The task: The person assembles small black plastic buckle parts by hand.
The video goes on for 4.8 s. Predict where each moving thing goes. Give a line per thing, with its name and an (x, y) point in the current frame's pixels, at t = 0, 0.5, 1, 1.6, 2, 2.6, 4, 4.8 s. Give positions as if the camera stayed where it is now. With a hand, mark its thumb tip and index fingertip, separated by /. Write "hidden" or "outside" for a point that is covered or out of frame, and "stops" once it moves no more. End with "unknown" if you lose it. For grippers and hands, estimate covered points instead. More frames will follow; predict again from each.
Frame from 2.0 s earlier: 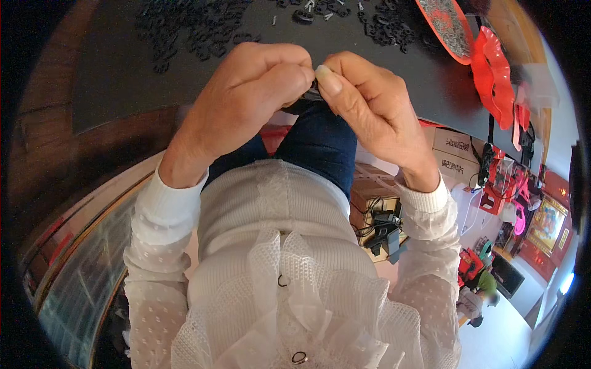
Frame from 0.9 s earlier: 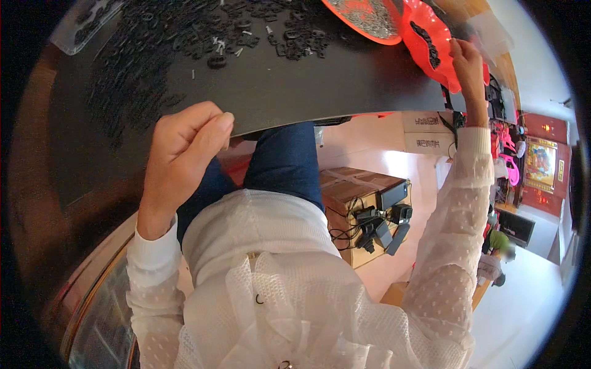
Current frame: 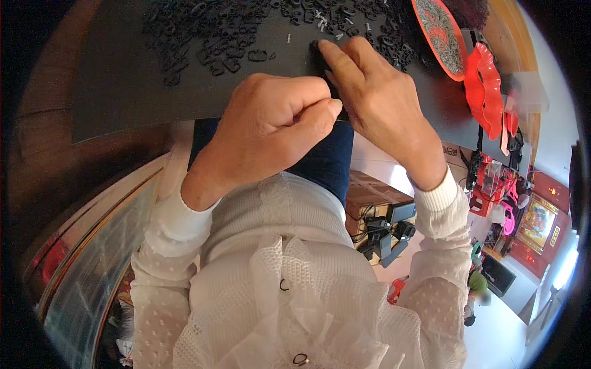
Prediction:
left hand: (330, 106)/(301, 122) (329, 110)/(300, 124) (330, 111)/(302, 125) (316, 95)/(306, 108) (258, 75)/(278, 54) (241, 69)/(247, 46) (300, 102)/(302, 91) (296, 97)/(293, 105)
right hand: (338, 75)/(326, 43) (364, 80)/(353, 55) (372, 59)/(367, 36) (364, 31)/(368, 26) unknown

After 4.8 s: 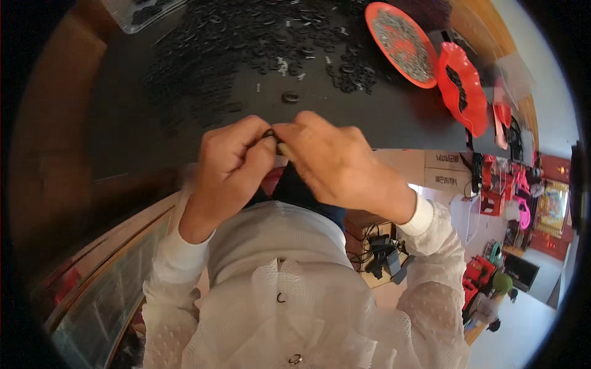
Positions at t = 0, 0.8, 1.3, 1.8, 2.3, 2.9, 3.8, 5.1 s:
black two-hole buckle insert: (272, 137) (264, 134) (259, 125) (258, 121) (259, 123) (262, 124) (267, 123) (262, 135)
left hand: (266, 139)/(267, 145) (257, 134)/(254, 147) (253, 129)/(255, 144) (253, 126)/(261, 137) (249, 125)/(253, 141) (251, 125)/(258, 145) (258, 127)/(258, 145) (257, 131)/(261, 145)
right hand: (294, 153)/(287, 138) (278, 90)/(262, 80) (271, 91)/(263, 80) (278, 96)/(286, 111) (259, 105)/(272, 115) (257, 109)/(271, 117) (256, 109)/(274, 123) (259, 125)/(271, 124)

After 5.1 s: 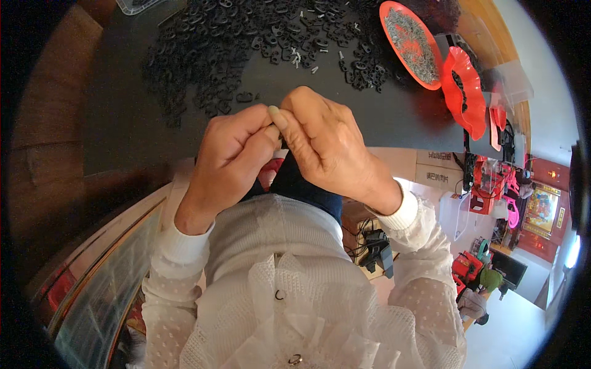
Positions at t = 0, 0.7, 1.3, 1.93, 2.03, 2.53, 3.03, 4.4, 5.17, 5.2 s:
left hand: (273, 127)/(276, 143) (275, 130)/(273, 149) (277, 140)/(270, 147) (278, 141)/(271, 148) (277, 142)/(270, 149) (275, 142)/(271, 150) (277, 141)/(270, 148) (273, 140)/(269, 146) stops
right hand: (275, 121)/(287, 120) (350, 17)/(350, 13) (337, 9)/(334, 1) outside (313, 1)/outside (345, 20)/(341, 14) (337, 7)/(329, 1) (344, 23)/(344, 18) (337, 14)/(331, 6) (340, 14)/(333, 6)

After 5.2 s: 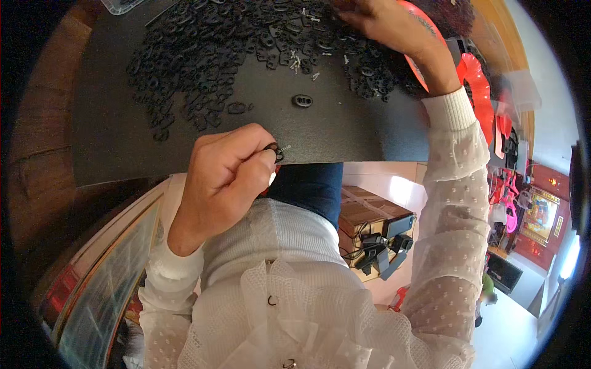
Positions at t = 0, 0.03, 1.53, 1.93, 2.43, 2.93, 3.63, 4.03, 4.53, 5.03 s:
black two-hole buckle insert: (275, 152) (276, 152) (273, 152) (272, 151) (272, 150) (271, 151) (269, 144) (270, 133) (269, 128) (270, 126)
small metal spring: (286, 148) (287, 148) (283, 147) (283, 147) (283, 145) (282, 145) (279, 138) (278, 125) (278, 120) (279, 119)
black oval buckle shell: hidden hidden (345, 15) (345, 13) (345, 11) (344, 12) (342, 14) (299, 67) (277, 102) (281, 107)
left hand: (264, 154)/(264, 161) (264, 154)/(264, 161) (262, 155)/(262, 162) (262, 156)/(263, 161) (263, 153)/(262, 161) (262, 154)/(261, 163) (260, 147)/(263, 159) (261, 136)/(269, 153) (260, 130)/(267, 147) (259, 127)/(267, 144)
right hand: (344, 12)/(338, 2) (346, 11)/(339, 2) (357, 23)/(351, 18) (350, 19)/(342, 8) (355, 22)/(347, 9) (346, 21)/(348, 14) (350, 5)/(361, 30) (310, 48)/(318, 84) (287, 83)/(290, 115) (294, 92)/(287, 115)

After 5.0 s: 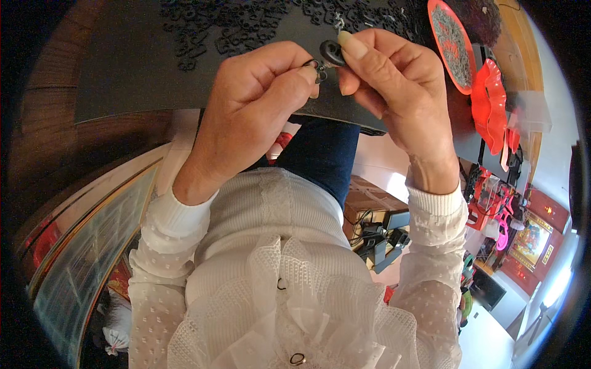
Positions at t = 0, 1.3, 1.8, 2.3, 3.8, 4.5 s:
black two-hole buckle insert: (316, 71) (314, 74) (314, 76) (323, 88) (327, 89) (328, 82)
small metal spring: (328, 65) (325, 68) (326, 72) (334, 86) hidden hidden
black oval buckle shell: (333, 53) (369, 46) (363, 66) (349, 81) (337, 84) (335, 67)
left hand: (305, 69)/(308, 90) (304, 75)/(310, 89) (304, 74)/(300, 94) (312, 86)/(303, 105) (324, 93)/(313, 108) (315, 77)/(320, 94)
right hand: (352, 39)/(336, 63) (372, 50)/(378, 41) (372, 58)/(372, 79) (358, 63)/(363, 95) (340, 73)/(338, 90) (315, 98)/(332, 58)

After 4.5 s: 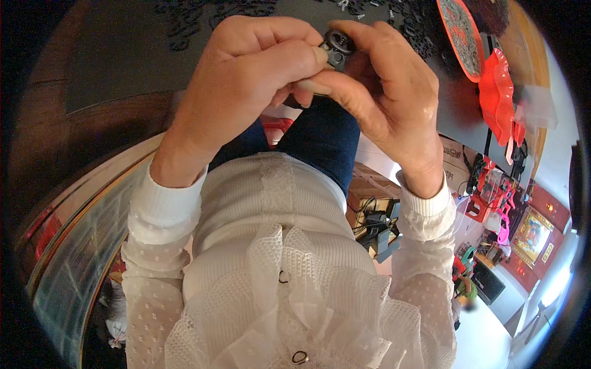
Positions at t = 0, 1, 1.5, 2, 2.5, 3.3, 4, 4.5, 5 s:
black two-hole buckle insert: (332, 57) (330, 82) (329, 87) (323, 84) (324, 84) (326, 86) hidden hidden hidden
black oval buckle shell: (340, 42) (336, 72) (336, 78) (327, 78) (329, 79) (332, 81) hidden hidden hidden
left hand: (318, 52)/(324, 71) (320, 56)/(305, 84) (319, 59)/(294, 90) (315, 84)/(291, 90) (315, 66)/(282, 79) (314, 80)/(282, 81) (322, 71)/(277, 98) (321, 77)/(282, 104) (323, 92)/(283, 108)
right hand: (318, 75)/(337, 32) (327, 97)/(337, 54) (326, 104)/(339, 62) (302, 103)/(337, 81) (303, 95)/(335, 77) (319, 99)/(338, 82) (515, 103)/(510, 104) outside/(410, 327) outside

